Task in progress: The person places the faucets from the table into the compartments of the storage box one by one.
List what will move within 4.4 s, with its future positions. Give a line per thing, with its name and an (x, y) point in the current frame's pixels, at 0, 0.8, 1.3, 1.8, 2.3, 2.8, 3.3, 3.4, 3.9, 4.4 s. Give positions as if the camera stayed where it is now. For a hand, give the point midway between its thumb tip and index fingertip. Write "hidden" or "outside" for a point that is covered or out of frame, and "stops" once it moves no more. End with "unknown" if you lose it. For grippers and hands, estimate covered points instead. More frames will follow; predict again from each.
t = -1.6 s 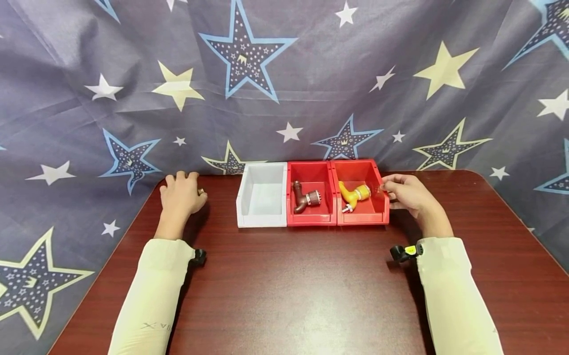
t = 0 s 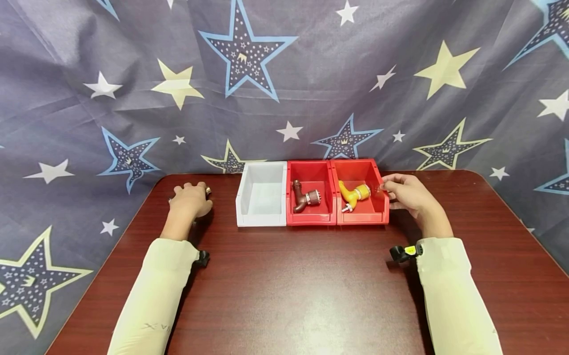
brown faucet with brass thread: (204, 195) (195, 200) (200, 200) (210, 198) (216, 200) (217, 199) (217, 200) (217, 200) (219, 200) (221, 188)
left hand: (200, 195) (193, 207) (201, 204) (209, 202) (217, 202) (218, 203) (209, 204) (208, 204) (211, 202) (213, 191)

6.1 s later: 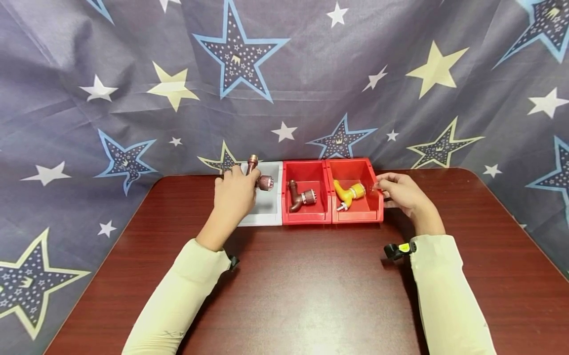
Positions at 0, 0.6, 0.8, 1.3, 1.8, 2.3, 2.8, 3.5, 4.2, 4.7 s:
brown faucet with brass thread: (257, 177) (260, 183) (262, 186) (264, 193) (267, 196) (269, 200) stops
left hand: (248, 182) (253, 185) (253, 186) (256, 192) (257, 193) (255, 194) (258, 196) (261, 198) (261, 196) (260, 192)

